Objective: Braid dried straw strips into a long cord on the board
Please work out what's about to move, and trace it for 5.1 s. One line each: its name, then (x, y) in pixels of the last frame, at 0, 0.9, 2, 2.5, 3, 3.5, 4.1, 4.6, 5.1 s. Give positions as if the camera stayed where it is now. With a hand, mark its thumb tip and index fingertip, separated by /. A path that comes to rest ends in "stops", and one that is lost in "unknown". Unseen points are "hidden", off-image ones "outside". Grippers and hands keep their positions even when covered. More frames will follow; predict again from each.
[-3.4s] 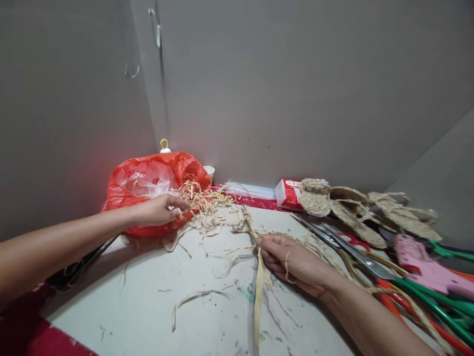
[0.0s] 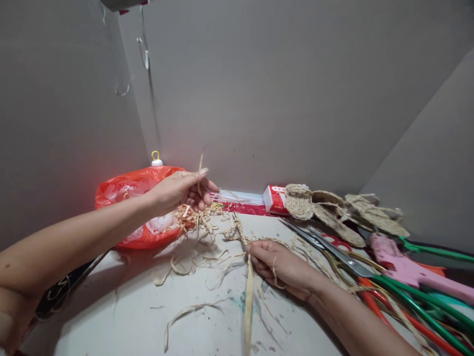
braided straw cord: (247, 246) (247, 248) (247, 248) (245, 249) (242, 248) (239, 253) (239, 253) (241, 249) (242, 249)
thin dried straw strip: (200, 178) (225, 278) (237, 274) (235, 276) hidden hidden hidden hidden hidden
left hand: (208, 170)/(216, 191) (225, 285)/(221, 292) (248, 257)/(245, 256) (246, 258)/(245, 260) (245, 257)/(239, 258) (239, 257)/(238, 258) (241, 262)/(240, 257) (237, 262)/(243, 254) (237, 243)/(240, 241)
right hand: (240, 245)/(259, 262) (241, 246)/(261, 263) (242, 245)/(259, 263) (242, 248)/(258, 261) (241, 252)/(254, 264) (232, 257)/(249, 272) (232, 251)/(247, 268) (232, 249)/(251, 267) (234, 250)/(249, 262)

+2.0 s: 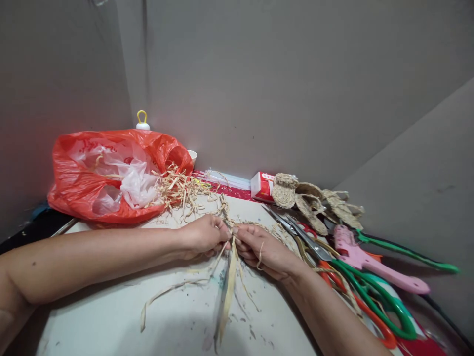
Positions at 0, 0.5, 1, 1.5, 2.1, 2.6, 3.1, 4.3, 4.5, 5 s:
braided straw cord: (233, 230) (231, 231) (228, 230) (224, 234) (225, 235) (227, 231) (230, 231) (227, 236) stops
left hand: (232, 239)/(230, 238) (231, 239)/(230, 242) (230, 239)/(224, 240) (223, 238)/(223, 239) (224, 243)/(225, 239) (221, 243)/(226, 235) (224, 225)/(228, 224) (228, 242)/(225, 244) stops
right hand: (229, 228)/(242, 245) (230, 231)/(241, 243) (227, 235)/(237, 246) (217, 238)/(231, 253) (219, 233)/(231, 249) (220, 231)/(235, 249) (221, 232)/(234, 245) (222, 243)/(237, 256) (227, 245)/(238, 260) (223, 239)/(229, 256)

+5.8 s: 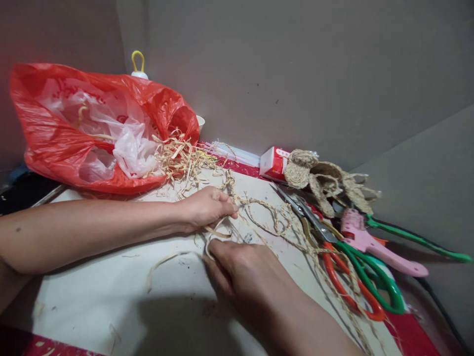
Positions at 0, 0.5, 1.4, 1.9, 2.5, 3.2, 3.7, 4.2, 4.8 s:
braided straw cord: (236, 207) (236, 204) (234, 210) (234, 209) (234, 211) (237, 213) (236, 217) (236, 214) (237, 210)
left hand: (239, 211)/(236, 219) (243, 213)/(231, 217) (232, 221)/(226, 231) (235, 237)/(239, 233) (234, 219)/(233, 221) (235, 216)/(230, 220) (234, 217)/(228, 228) (238, 220)/(223, 218) (241, 221)/(239, 228)
right hand: (218, 261)/(222, 278) (232, 207)/(229, 226) (232, 215)/(241, 230) (226, 214)/(235, 234) (231, 214)/(233, 226) (234, 219)/(237, 229) (240, 223)/(253, 240) (232, 234)/(231, 247) (236, 313)/(245, 332)

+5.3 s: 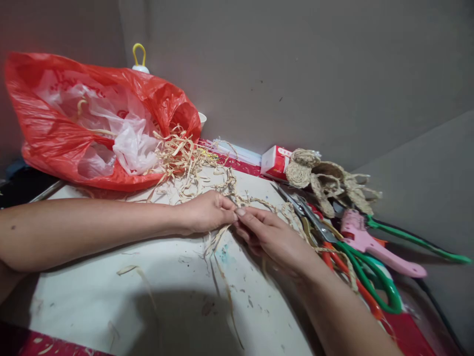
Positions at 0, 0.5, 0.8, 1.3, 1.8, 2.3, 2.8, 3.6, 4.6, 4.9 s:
braided straw cord: (238, 208) (240, 208) (243, 207) (256, 205) (253, 209) (255, 207) (254, 208) (253, 209) stops
thin dried straw strip: hidden hidden hidden hidden hidden (220, 117) (210, 164) (203, 215) (239, 217) (232, 205)
left hand: (243, 221)/(244, 231) (244, 217)/(236, 225) (233, 203)/(220, 208) (208, 140)/(192, 143) (220, 175)/(224, 177) (241, 103)/(230, 127) (249, 122)/(226, 150) (196, 221)/(198, 223) (245, 220)/(241, 219) (243, 219)/(246, 212)
right hand: (233, 208)/(241, 229) (236, 207)/(243, 222) (240, 206)/(252, 219) (256, 205)/(267, 216) (250, 208)/(263, 220) (251, 208)/(264, 219) (250, 209)/(264, 220) stops

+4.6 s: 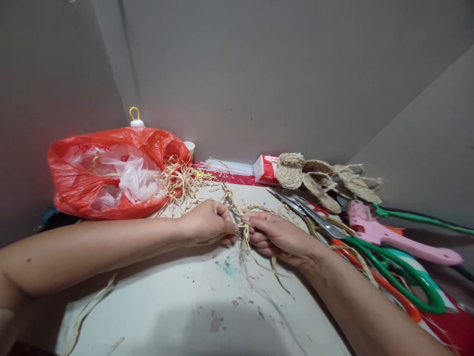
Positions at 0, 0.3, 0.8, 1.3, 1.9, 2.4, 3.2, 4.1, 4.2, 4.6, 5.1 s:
braided straw cord: (241, 220) (241, 219) (241, 218) (240, 218) (239, 218) (234, 220) (231, 220) stops
thin dried straw strip: (231, 227) (224, 217) (206, 251) (202, 251) (202, 248) (199, 241) (206, 265) hidden hidden hidden hidden
left hand: (238, 230)/(233, 229) (237, 229)/(237, 222) (238, 224)/(235, 230) (243, 223)/(232, 233) (243, 227)/(233, 232) (233, 224)/(232, 227) (229, 227)/(234, 229) (229, 219)/(229, 229) (227, 219)/(227, 231) (224, 227)/(222, 241) (230, 236)/(231, 240)
right hand: (239, 221)/(256, 229) (239, 221)/(255, 229) (238, 221)/(253, 231) (237, 221)/(248, 230) (236, 222)/(250, 230) (230, 222)/(244, 233) (229, 220)/(239, 237) (228, 220)/(233, 234) (227, 220)/(231, 234) (225, 220)/(226, 237) (225, 221)/(242, 240)

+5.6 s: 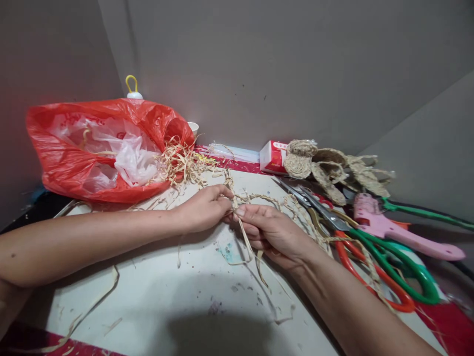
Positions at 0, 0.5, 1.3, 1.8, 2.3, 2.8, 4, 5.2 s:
braided straw cord: (236, 208) (234, 210) (232, 214) (233, 214) (235, 210) (229, 200) (228, 214) (229, 216)
left hand: (229, 206)/(237, 201) (232, 211)/(228, 219) (231, 218)/(227, 220) (234, 218)/(230, 227) (238, 215)/(234, 223) (236, 209)/(225, 215) (225, 222)/(228, 231) (225, 218)/(226, 230)
right hand: (232, 213)/(241, 223) (232, 212)/(244, 226) (229, 220)/(242, 232) (233, 217)/(236, 232) (229, 239)/(224, 243) (247, 205)/(247, 224) (225, 214)/(232, 230) (225, 218)/(230, 230)

